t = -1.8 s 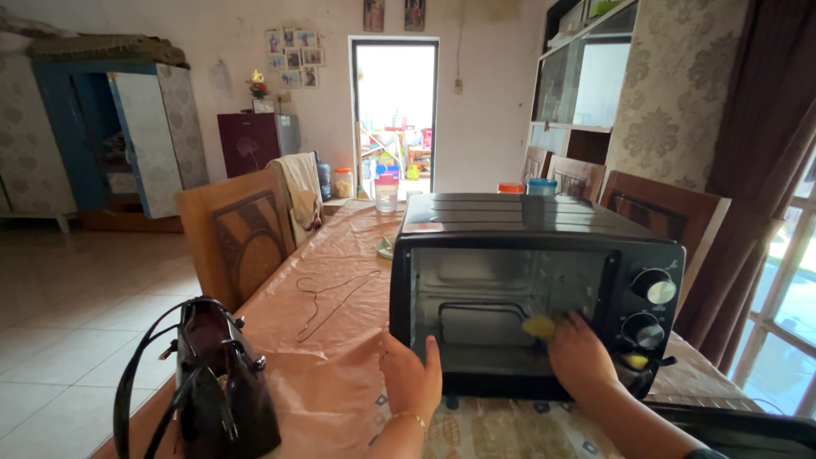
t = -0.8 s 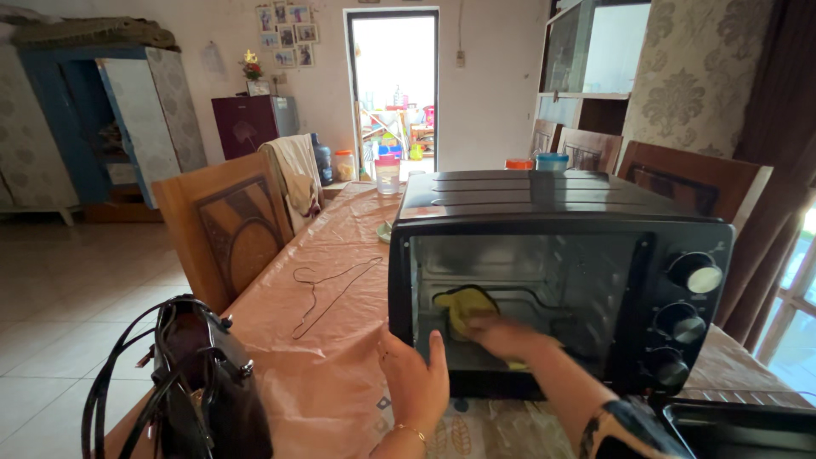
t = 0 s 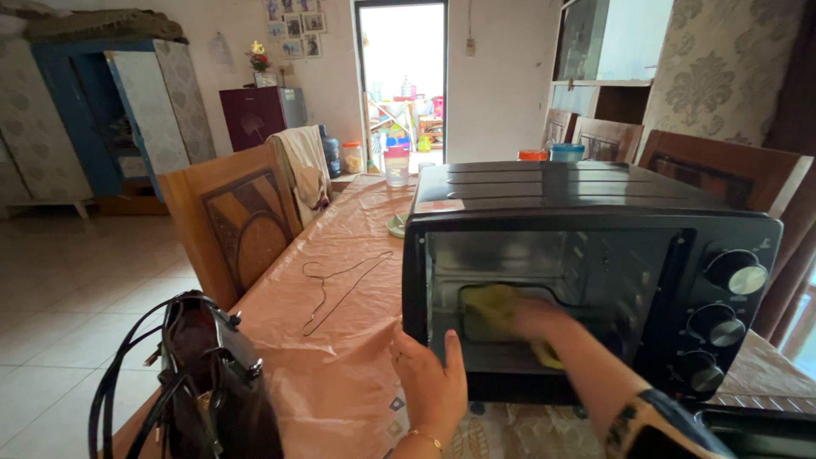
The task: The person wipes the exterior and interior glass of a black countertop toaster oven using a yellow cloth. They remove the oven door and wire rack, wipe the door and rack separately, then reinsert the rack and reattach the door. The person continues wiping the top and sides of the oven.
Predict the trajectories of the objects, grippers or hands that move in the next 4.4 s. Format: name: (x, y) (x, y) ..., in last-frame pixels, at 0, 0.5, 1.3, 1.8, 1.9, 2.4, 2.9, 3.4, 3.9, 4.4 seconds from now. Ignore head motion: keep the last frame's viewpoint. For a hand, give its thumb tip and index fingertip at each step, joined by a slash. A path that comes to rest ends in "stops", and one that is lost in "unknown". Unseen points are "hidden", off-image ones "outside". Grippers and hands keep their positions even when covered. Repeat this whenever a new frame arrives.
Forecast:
yellow cleaning cloth: (493, 310) (539, 284) (535, 288) (471, 305) (505, 303) (475, 413) outside outside stops
black baking tray: (765, 437) (765, 437) (765, 437) (765, 437) (765, 437) (765, 437) (765, 437) outside outside (676, 429)
left hand: (453, 334)/(399, 322) (452, 336)/(397, 320) (450, 335)/(395, 321) (441, 336)/(387, 325) (442, 337)/(389, 327) (441, 333)/(393, 329) (533, 397)/(502, 370) outside outside (525, 399)/(500, 384)
right hand: (501, 324)/(506, 320) (541, 288)/(530, 277) (521, 296)/(520, 284) (466, 291)/(456, 289) (492, 275)/(484, 283) outside/(459, 437) outside/(533, 430) outside outside outside

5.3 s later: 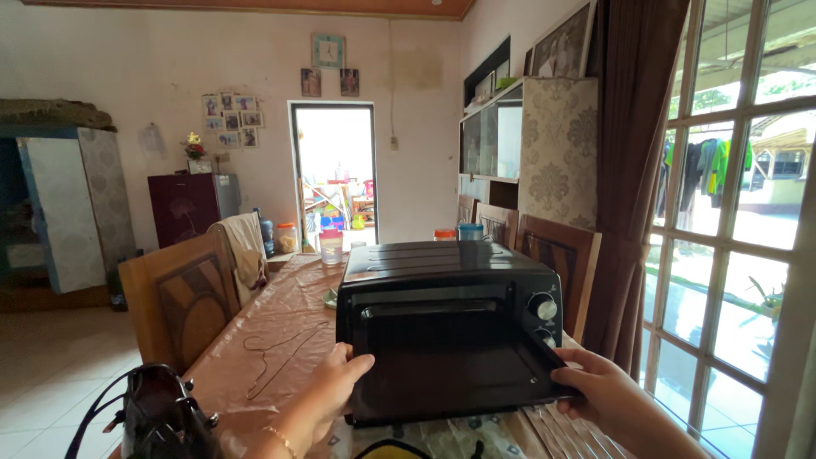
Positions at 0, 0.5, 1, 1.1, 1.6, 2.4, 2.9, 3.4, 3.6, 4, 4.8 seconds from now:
black baking tray: (446, 363) (434, 318) (429, 308) stops
metal wire rack: (574, 431) (574, 431) (574, 431) (574, 431) (574, 431) (574, 431) (574, 431) (574, 431) (574, 431) outside (777, 433)
left hand: (370, 358)/(363, 361) (374, 334)/(364, 326) (372, 329)/(373, 325) (375, 324)/(373, 326) (382, 312)/(376, 314) (387, 314)/(388, 319) (395, 317)/(399, 320) (506, 377)/(513, 381) (588, 414)/(594, 434) (607, 427)/(592, 439) (653, 385)/(668, 380)
right hand: (556, 376)/(550, 361) (523, 331)/(518, 324) (483, 319)/(476, 323) (475, 315)/(467, 321) (462, 303)/(458, 308) (458, 305)/(453, 311) (461, 303)/(455, 314) (541, 378)/(536, 371) (641, 415)/(659, 404) outside (729, 372)/(781, 363)

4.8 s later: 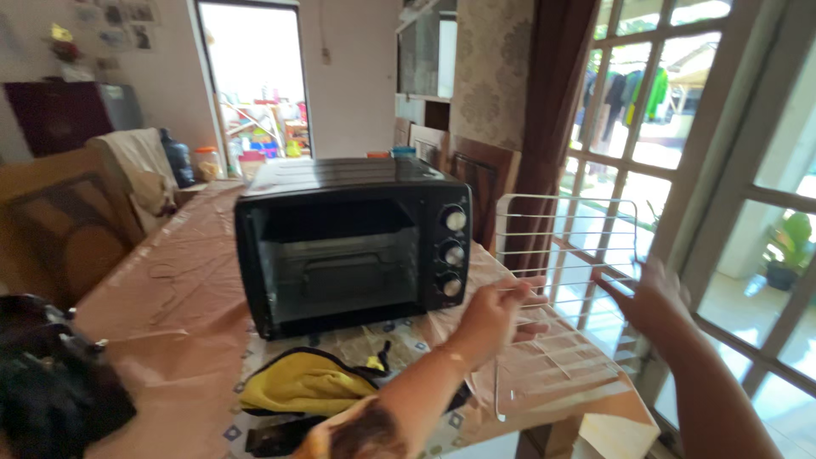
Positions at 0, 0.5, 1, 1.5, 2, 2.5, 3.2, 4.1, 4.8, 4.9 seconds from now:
yellow cleaning cloth: (310, 385) (310, 385) (310, 385) (310, 385) (310, 385) (310, 385) (310, 385) (310, 385) (285, 405) (323, 365)
metal wire rack: (565, 300) (401, 363) (347, 323) (351, 320) (348, 313) (348, 316) (331, 288) (335, 265) stops
left hand: (527, 284)/(542, 280) (303, 274)/(377, 303) (226, 304)/(300, 297) (256, 309)/(300, 294) (257, 310)/(298, 300) (258, 308)/(297, 298) (254, 306)/(281, 311) (285, 298)/(298, 293) (264, 319)/(269, 312) (263, 322)/(266, 319)
right hand: (594, 271)/(637, 260) (509, 341)/(484, 339) (409, 360)/(403, 334) (410, 361)/(408, 335) (405, 355)/(408, 331) (402, 359)/(409, 335) (385, 321)/(386, 308) (375, 278)/(377, 271) (307, 411)/(289, 383) (336, 386)/(321, 380)

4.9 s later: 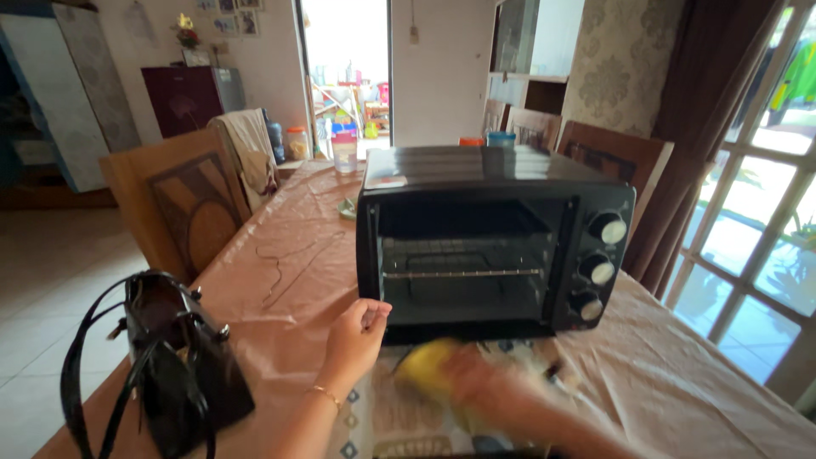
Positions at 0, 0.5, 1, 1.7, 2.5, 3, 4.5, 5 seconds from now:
yellow cleaning cloth: (436, 367) (412, 330) (491, 308) (499, 311) (410, 317) (451, 310) (516, 312) (523, 338)
left hand: (382, 315)/(384, 312) (365, 333)/(366, 338) stops
right hand: (462, 400)/(445, 391) (415, 359)/(404, 334) (504, 329)/(494, 320) (502, 339)/(501, 324) (404, 340)/(400, 317) (454, 345)/(449, 334) (512, 333)/(515, 318) (521, 368)/(522, 335)

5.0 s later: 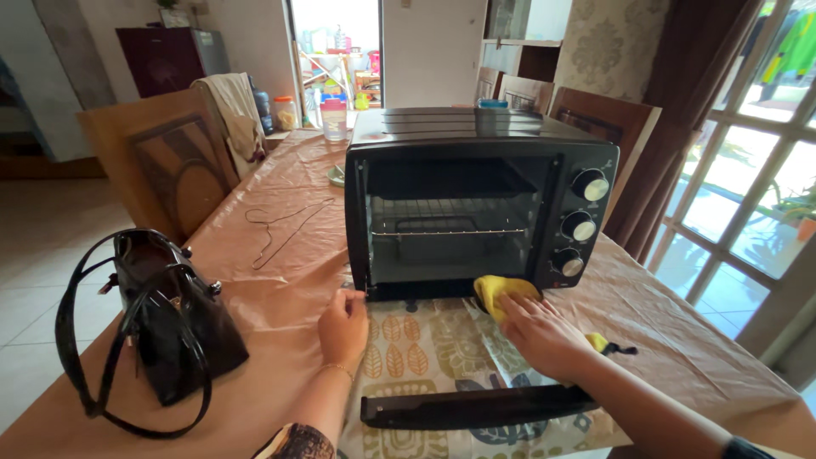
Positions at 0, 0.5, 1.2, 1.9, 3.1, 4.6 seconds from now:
yellow cleaning cloth: (507, 298) (399, 303) (506, 308) (529, 313) (383, 308) (449, 284)
left hand: (359, 293)/(359, 296) (328, 288)/(345, 287) (339, 285)/(360, 294) (326, 287)/(344, 291) (334, 287)/(348, 293) (361, 296)/(363, 297)
right hand: (503, 321)/(506, 292) (389, 336)/(383, 318) (505, 337)/(497, 315) (514, 345)/(511, 328) (374, 340)/(379, 307) (452, 323)/(447, 309)

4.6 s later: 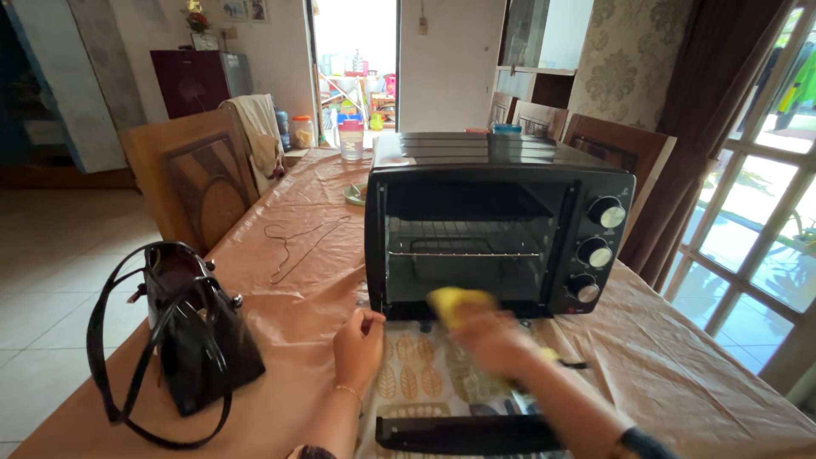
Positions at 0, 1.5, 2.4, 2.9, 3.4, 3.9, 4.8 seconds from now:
yellow cleaning cloth: (464, 307) (453, 294) (515, 296) (498, 411) (582, 360) (611, 354) (621, 214)
glass oven door with handle: (477, 370) (477, 370) (477, 370) (477, 370) (483, 374) (490, 327) (486, 254)
left hand: (378, 318)/(380, 319) (379, 320)/(381, 320) (378, 316)/(379, 318) (430, 332)/(423, 321) outside/(506, 398) (524, 376)/(517, 322) (511, 226)/(489, 217)
right hand: (467, 347)/(462, 333) (451, 317)/(448, 297) (495, 317)/(503, 293) (399, 403)/(396, 378) (581, 382)/(586, 359) (629, 299)/(600, 303) (619, 228)/(641, 200)

